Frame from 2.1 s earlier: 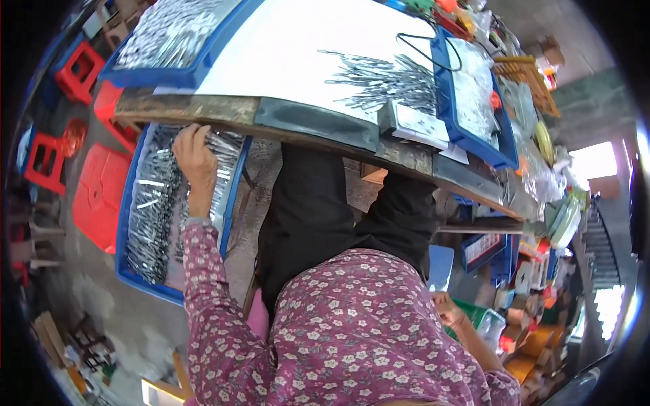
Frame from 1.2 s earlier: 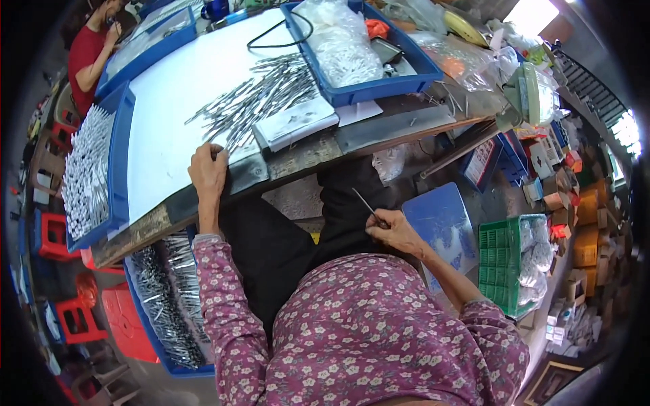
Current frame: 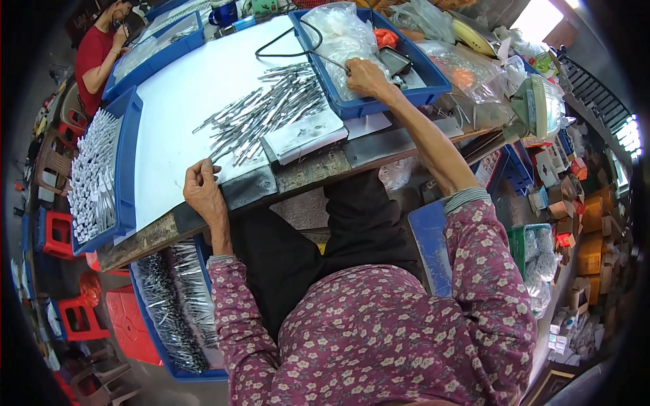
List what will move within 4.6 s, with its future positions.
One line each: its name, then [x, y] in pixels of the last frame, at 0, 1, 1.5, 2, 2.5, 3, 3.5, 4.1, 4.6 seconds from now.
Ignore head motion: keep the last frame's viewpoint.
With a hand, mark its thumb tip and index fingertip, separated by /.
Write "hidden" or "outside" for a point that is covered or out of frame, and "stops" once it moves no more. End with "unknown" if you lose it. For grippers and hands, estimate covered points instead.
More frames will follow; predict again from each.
dark-handled screwdriver: [343, 68] [358, 54] [338, 84] [290, 133] [281, 209] [291, 220] [302, 217] [303, 135] [291, 99]
slim metal tweezers: hidden [217, 173] [270, 174] [268, 187] [262, 197] [267, 202] [273, 199] [288, 142] [289, 145]
small white plastic piece: hidden hidden [327, 116] [289, 162] [265, 191] [267, 200] [271, 198] hidden hidden
left hand: [207, 161]/[209, 162] [213, 181]/[210, 174] [241, 187]/[242, 178] [250, 193]/[254, 185] [247, 201]/[254, 192] [253, 203]/[261, 194] [257, 198]/[266, 192] [274, 146]/[273, 145] [281, 150]/[278, 148]
right hand: [352, 77]/[354, 73] [353, 72]/[354, 73] [324, 107]/[315, 94] [294, 160]/[280, 153] [290, 198]/[268, 188] [296, 203]/[275, 200] [310, 206]/[281, 200] [313, 135]/[302, 130] [279, 121]/[275, 117]

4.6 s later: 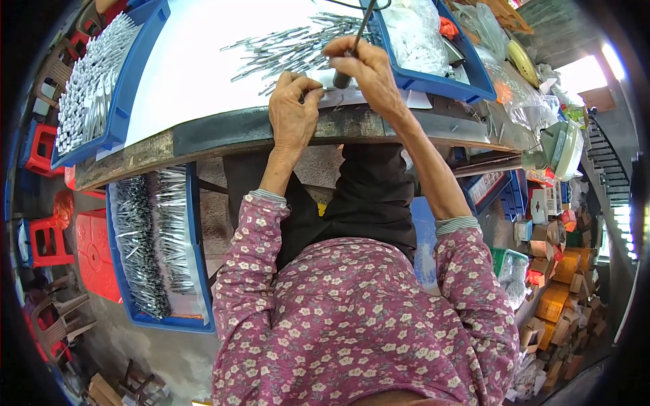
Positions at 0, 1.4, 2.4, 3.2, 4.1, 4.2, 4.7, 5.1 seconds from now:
dark-handled screwdriver: [355, 43] [397, 50] [394, 143] [354, 168] [362, 171] [403, 148] [406, 39] [398, 40]
slim metal tweezers: [330, 89] [343, 90] [342, 89] [205, 84] hidden hidden hidden [201, 88]
slim metal tweezers: hidden hidden hidden hidden hidden [256, 37] [265, 44] [256, 68]
left hand: [319, 92]/[317, 90] [321, 91]/[319, 90] [331, 90]/[332, 87] [201, 94]/[196, 93] [226, 49]/[226, 46] [224, 46]/[225, 43] [240, 55]/[239, 51] [233, 83]/[231, 79]
right hand: [335, 59]/[329, 55] [367, 58]/[373, 57] [365, 148]/[369, 146] [334, 183]/[340, 177] [346, 185]/[349, 177] [382, 160]/[380, 151] [415, 53]/[413, 49] [400, 54]/[407, 51]

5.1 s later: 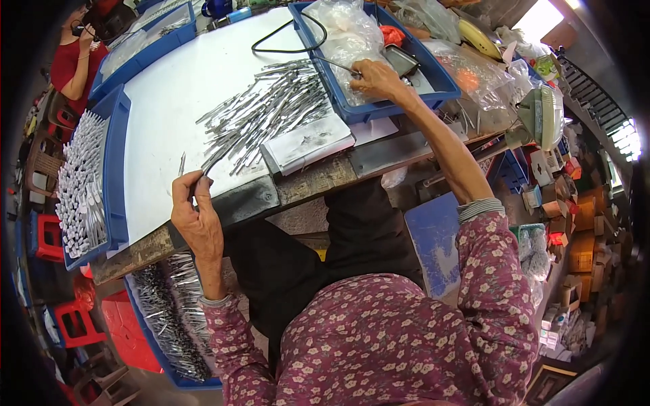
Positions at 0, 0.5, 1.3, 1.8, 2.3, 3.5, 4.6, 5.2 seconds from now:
dark-handled screwdriver: [347, 69] [346, 73] [374, 58] [392, 54] [403, 70] [324, 207] [323, 183] [303, 105]
slim metal tweezers: [217, 157] [230, 170] [241, 180] [264, 186] [292, 202] [300, 212] [302, 183] [295, 153]
small white plastic piece: hidden hidden hidden [377, 64] [377, 75] [296, 208] [302, 180] hidden
left hand: [202, 178]/[200, 175] [213, 192]/[212, 189] [221, 208]/[221, 203] [241, 213]/[240, 206] [270, 217]/[269, 211] [284, 215]/[289, 205] [290, 189]/[291, 185] [288, 157]/[286, 154]
right hand: [353, 84]/[360, 77] [354, 85]/[359, 77] [378, 74]/[382, 79] [381, 67]/[379, 69] [381, 75]/[372, 72] [325, 206]/[314, 203] [339, 175]/[320, 174] [288, 126]/[279, 116]

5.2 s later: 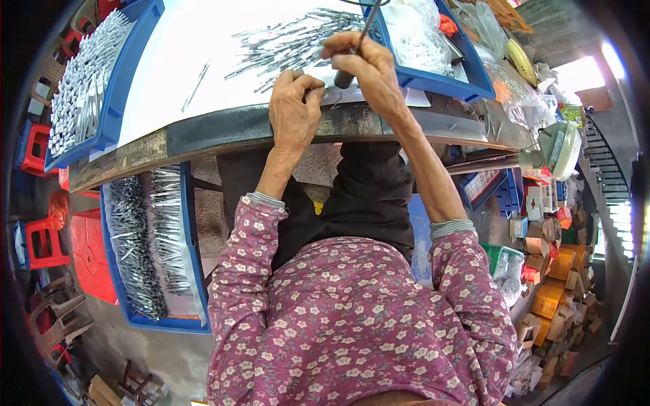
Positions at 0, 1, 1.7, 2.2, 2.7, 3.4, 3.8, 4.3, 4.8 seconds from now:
dark-handled screwdriver: [360, 43] [378, 49] [463, 57] [415, 47] [418, 50] [431, 44] [439, 44] [450, 49] [438, 58]
slim metal tweezers: [330, 89] [341, 91] [360, 86] [303, 79] [189, 83] [195, 77] [194, 87] stops
left hand: [320, 91]/[320, 88] [321, 90]/[320, 88] [334, 89]/[334, 84] [285, 90]/[284, 88] [189, 95]/[189, 95] [215, 79]/[215, 73] [225, 78]/[224, 75] [234, 74]/[231, 72] [230, 75]/[232, 72]
right hand: [339, 56]/[331, 45] [357, 64]/[369, 60] [451, 65]/[452, 65] [433, 64]/[425, 57] [436, 61]/[427, 56] [437, 59]/[439, 56] [431, 58]/[431, 58] [435, 61]/[431, 57] [406, 70]/[405, 62]

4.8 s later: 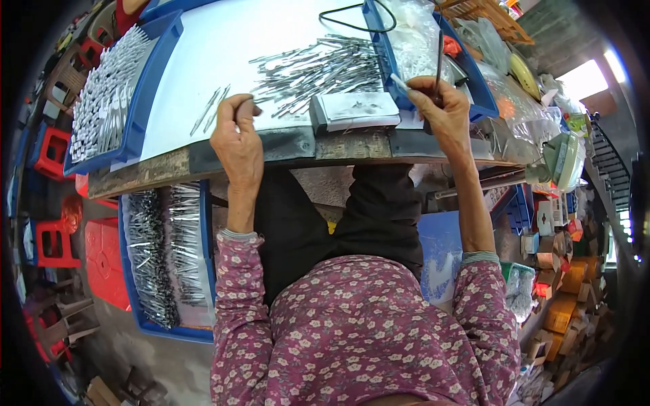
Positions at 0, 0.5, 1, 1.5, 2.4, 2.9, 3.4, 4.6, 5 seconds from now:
dark-handled screwdriver: [438, 81] [351, 175] [358, 175] [361, 161] [365, 72] [365, 83] [385, 78] [407, 69] [411, 69]
slim metal tweezers: [262, 100] [330, 136] [336, 142] [339, 136] [336, 116] [339, 121] [348, 119] [359, 113] [361, 116]
small white plastic piece: [399, 82] [335, 135] [341, 142] [342, 135] hidden hidden hidden hidden hidden
left hand: [249, 102]/[250, 100] [317, 131]/[322, 128] [325, 136]/[329, 131] [326, 129]/[331, 127] [328, 117]/[327, 115] [327, 117]/[328, 116] [327, 117]/[326, 116] [345, 111]/[344, 109] [353, 117]/[348, 111]
right hand: [409, 95]/[408, 87] [363, 147]/[354, 136] [369, 152]/[358, 143] [378, 150]/[360, 137] [347, 89]/[343, 80] [345, 99]/[356, 92] [367, 91]/[377, 89] [421, 80]/[416, 76] [422, 81]/[422, 79]

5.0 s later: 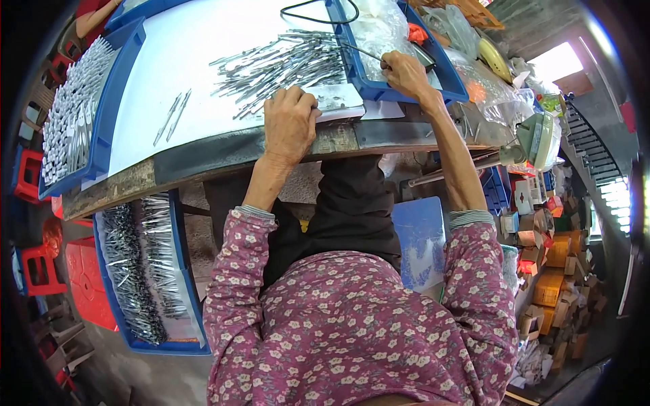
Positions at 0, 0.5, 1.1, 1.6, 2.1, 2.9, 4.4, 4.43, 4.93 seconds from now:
dark-handled screwdriver: [378, 59] [411, 54] [418, 69] [414, 74] [418, 76] [332, 97] [321, 165] [321, 160] [321, 103]
slim metal tweezers: [325, 110] [285, 98] [170, 120] [177, 111] [176, 119] stops
slim metal tweezers: hidden hidden hidden hidden hidden [218, 90] [300, 134] [302, 131] [305, 111]
small white plastic piece: hidden hidden hidden hidden hidden [314, 112] [305, 135] [307, 131] hidden
left hand: [317, 112]/[313, 106] [273, 106]/[269, 106] [172, 131]/[167, 130] [177, 116]/[172, 114] [217, 87]/[219, 82] [203, 100]/[204, 94] [285, 125]/[288, 124] [287, 123]/[290, 121] [288, 107]/[289, 104]
right hand: [390, 71]/[389, 69] [400, 70]/[399, 70] [410, 83]/[414, 84] [414, 87]/[420, 87] [410, 90]/[413, 91] [325, 119]/[329, 115] [340, 151]/[320, 136] [341, 147]/[321, 132] [333, 101]/[322, 93]

